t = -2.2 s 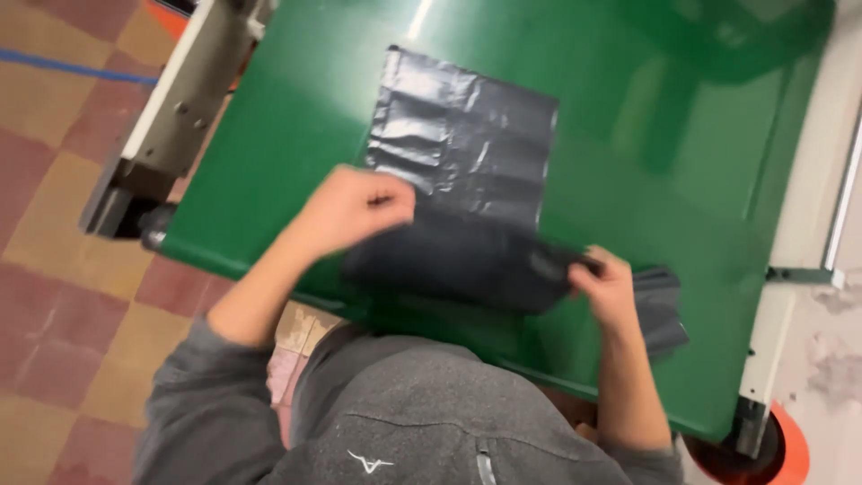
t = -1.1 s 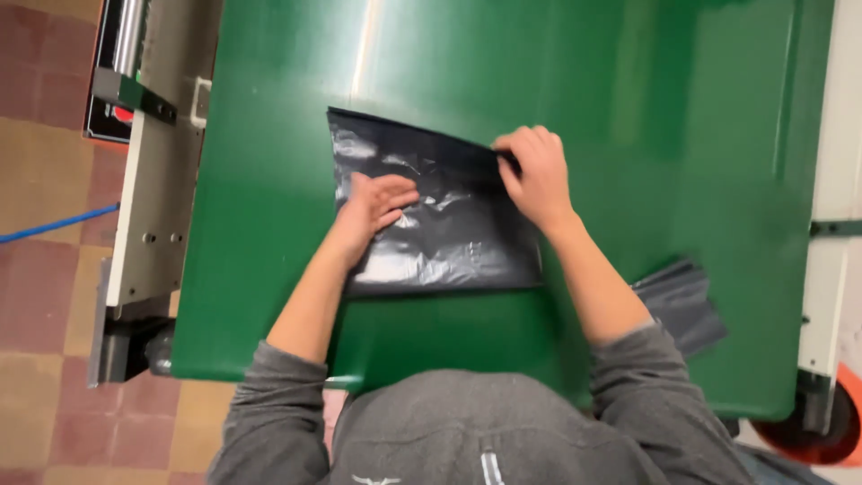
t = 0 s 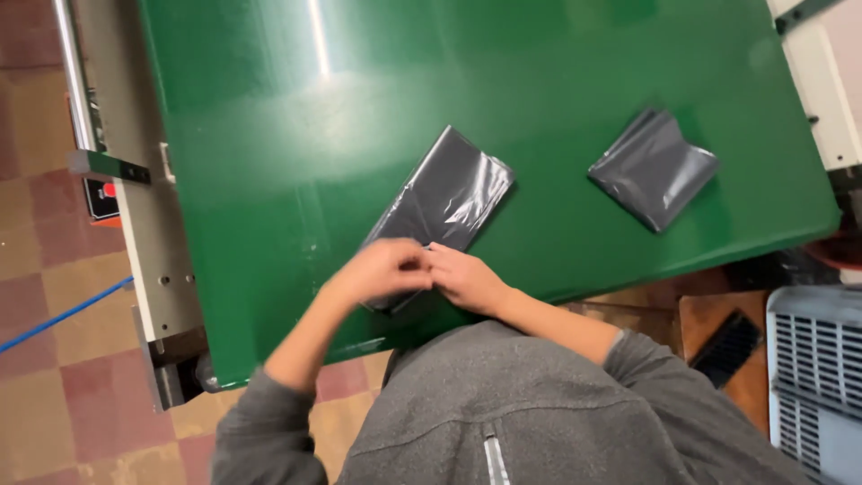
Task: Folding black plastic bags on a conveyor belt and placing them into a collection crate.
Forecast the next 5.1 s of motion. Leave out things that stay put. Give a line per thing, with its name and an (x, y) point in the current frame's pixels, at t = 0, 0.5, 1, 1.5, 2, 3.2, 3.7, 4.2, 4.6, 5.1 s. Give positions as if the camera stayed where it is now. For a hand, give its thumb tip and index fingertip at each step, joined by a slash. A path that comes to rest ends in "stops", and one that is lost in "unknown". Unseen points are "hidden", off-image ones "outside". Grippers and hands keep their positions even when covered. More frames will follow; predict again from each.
black plastic bag: (434, 213) (456, 187) (485, 197) (687, 149) (661, 151) outside outside hidden hidden hidden
black plastic bag: (653, 168) (653, 168) (653, 168) (682, 157) (654, 155) outside outside hidden hidden hidden
black plastic bag: hidden hidden hidden hidden hidden hidden outside outside (755, 136) (694, 139)
left hand: (420, 272)/(422, 261) (422, 167)/(406, 165) (467, 167)/(463, 153) (666, 109)/(660, 99) (644, 119)/(626, 102) outside outside (752, 277)/(766, 250) (668, 279)/(677, 267) (651, 179)/(645, 172)
right hand: (435, 279)/(417, 270) (478, 213)/(469, 205) (499, 224)/(503, 214) (698, 166)/(745, 145) (686, 167)/(736, 132) outside outside outside unknown

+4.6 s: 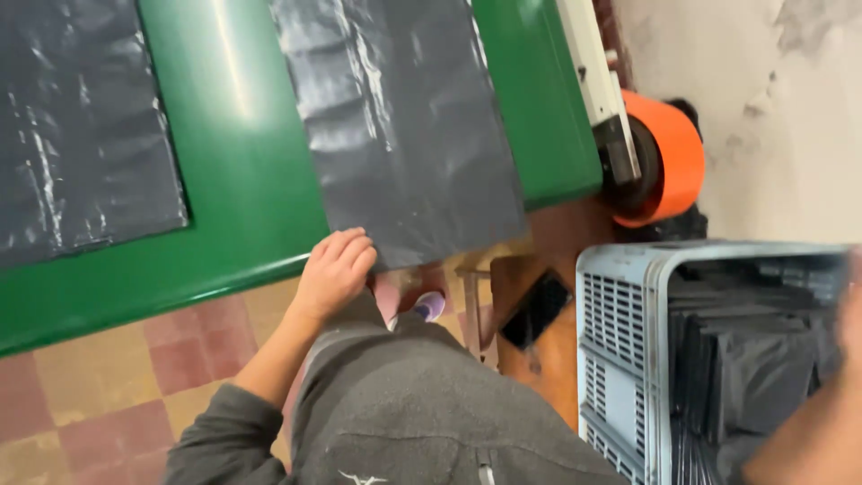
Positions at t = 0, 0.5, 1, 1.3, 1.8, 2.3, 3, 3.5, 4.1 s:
black plastic bag: (397, 115) (367, 111) (398, 113) (397, 116) (363, 158) (366, 171) (429, 180) (417, 185) (418, 170)
black plastic bag: (78, 128) (78, 128) (78, 128) (78, 128) (78, 128) (78, 128) (78, 128) (78, 128) (114, 138)
left hand: (362, 260)/(368, 248) (316, 153)/(308, 144) (320, 29)/(311, 26) (348, 68)/(330, 33) (229, 107)/(305, 113) (298, 214)/(291, 185) (398, 147)/(392, 184) (395, 166)/(378, 162) (228, 247)/(177, 216)

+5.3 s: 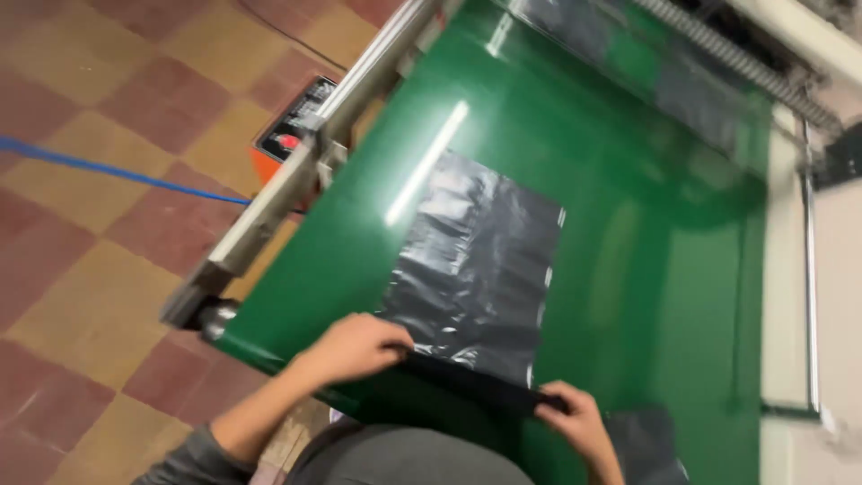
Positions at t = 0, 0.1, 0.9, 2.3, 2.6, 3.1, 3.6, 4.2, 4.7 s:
black plastic bag: (646, 447) (646, 447) (646, 447) (646, 447) (646, 447) (646, 447) outside outside outside
black plastic bag: (471, 276) (475, 275) (472, 234) (492, 338) (488, 333) (570, 433) outside outside outside
left hand: (400, 353)/(409, 347) (408, 325)/(417, 317) (486, 189)/(486, 163) (477, 304)/(456, 329) (487, 307)/(475, 294) (583, 432)/(595, 427) outside/(701, 484) outside outside
right hand: (541, 407)/(543, 394) (551, 393)/(552, 379) (535, 209)/(546, 196) (461, 387)/(462, 368) (497, 361)/(494, 353) (546, 445)/(559, 439) outside outside outside

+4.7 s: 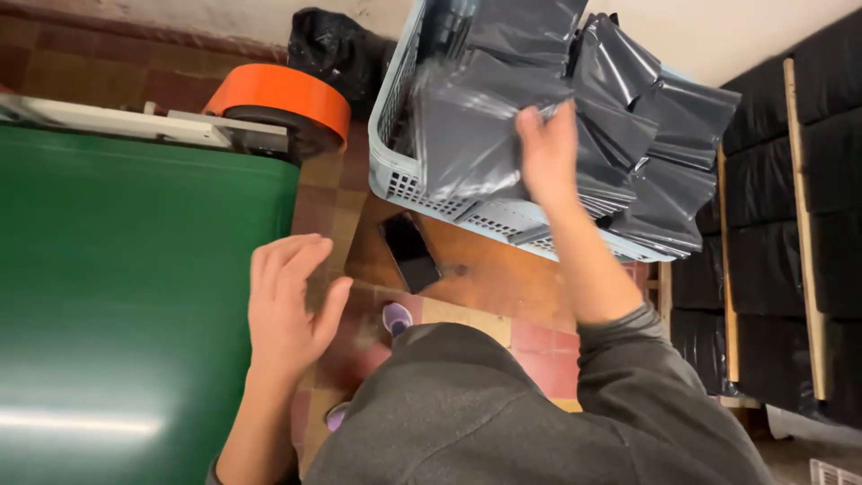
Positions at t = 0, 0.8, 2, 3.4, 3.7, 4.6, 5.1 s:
black plastic bag: (482, 131) (527, 66) hidden hidden hidden hidden hidden
black plastic bag: hidden outside (48, 365) (84, 352) (97, 347) (173, 310) (177, 346)
left hand: (343, 272)/(319, 242) (290, 355)/(267, 341) outside outside/(54, 383) (90, 429)/(49, 433) (112, 328)/(136, 333) (139, 471)/(108, 478)
right hand: (517, 117)/(527, 103) (550, 63)/(615, 22) (80, 236)/(69, 224) (101, 301)/(81, 304) (167, 297)/(148, 300) (203, 311)/(197, 310) (183, 460)/(155, 464)

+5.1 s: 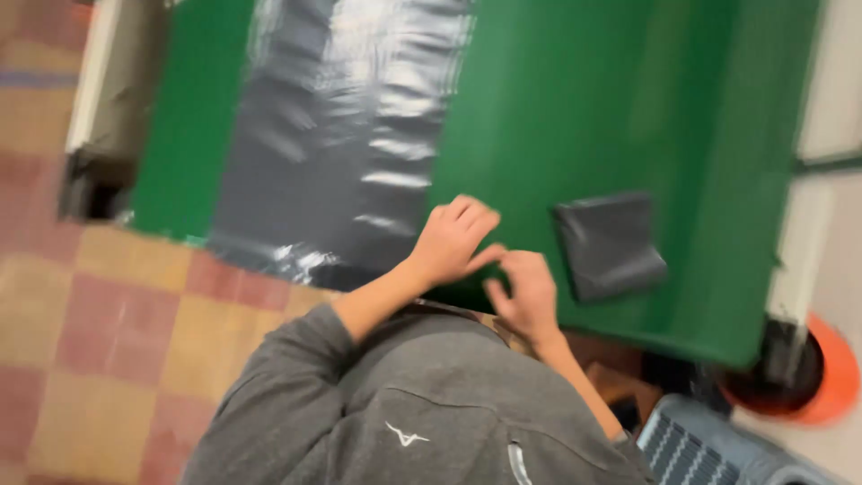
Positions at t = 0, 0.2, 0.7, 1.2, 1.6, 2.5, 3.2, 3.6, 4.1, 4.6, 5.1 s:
black plastic bag: (610, 247) (610, 247) (610, 247) (610, 247) (610, 247) (610, 247) (610, 247) (610, 247) (610, 247) (623, 232) (594, 226)
black plastic bag: (343, 135) (319, 145) (297, 142) (373, 156) (360, 164) (344, 194) (398, 192) (399, 194) (507, 255) (625, 228) (582, 217)
left hand: (500, 253)/(490, 220) (353, 312)/(339, 260) (209, 285)/(213, 266) (319, 56)/(319, 45) (325, 65)/(318, 46) (268, 188)/(250, 150) (360, 161)/(345, 196) (371, 163)/(357, 148) (475, 230)/(477, 216) (632, 188)/(616, 176) (601, 197)/(586, 174)
right hand: (495, 282)/(502, 264) (384, 309)/(361, 273) (374, 293)/(372, 277) (461, 113)/(466, 111) (435, 113)/(450, 86) (403, 243)/(398, 237) (378, 253)/(371, 239) (410, 225)/(403, 216) (506, 283)/(537, 267) (629, 255)/(676, 257) (610, 266)/(674, 262)

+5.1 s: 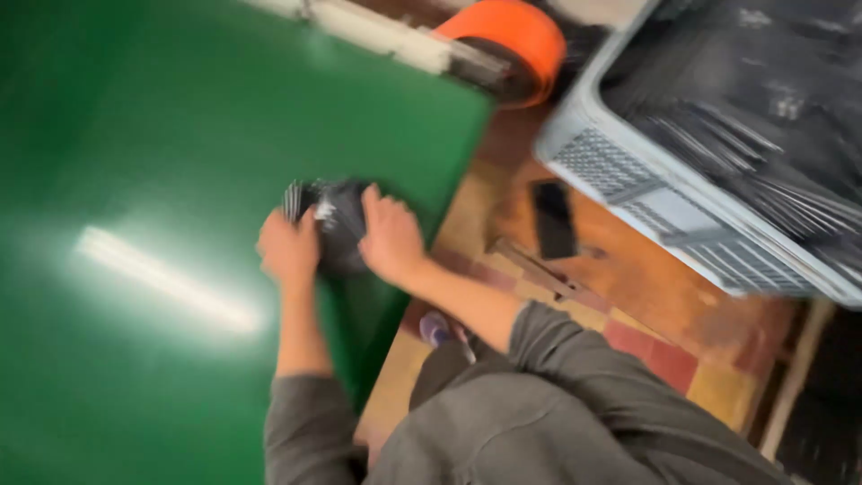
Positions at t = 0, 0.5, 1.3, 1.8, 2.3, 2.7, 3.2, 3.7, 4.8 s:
black plastic bag: (334, 229) (570, 238) outside outside hidden hidden hidden hidden hidden
black plastic bag: (334, 225) (598, 233) outside outside hidden hidden hidden hidden hidden
black plastic bag: hidden hidden hidden hidden (364, 205) (292, 216) (246, 276) (265, 225) (302, 256)
left hand: (314, 208)/(289, 214) (587, 242)/(595, 218) outside outside (546, 304)/(535, 275) (385, 292)/(383, 282) (300, 299)/(298, 289) (208, 244)/(205, 244) (286, 290)/(280, 279)
right hand: (368, 235)/(375, 181) (610, 244)/(618, 188) outside outside (597, 309)/(584, 302) (440, 244)/(431, 237) (435, 175)/(427, 165) (301, 126)/(298, 113) (410, 195)/(397, 197)

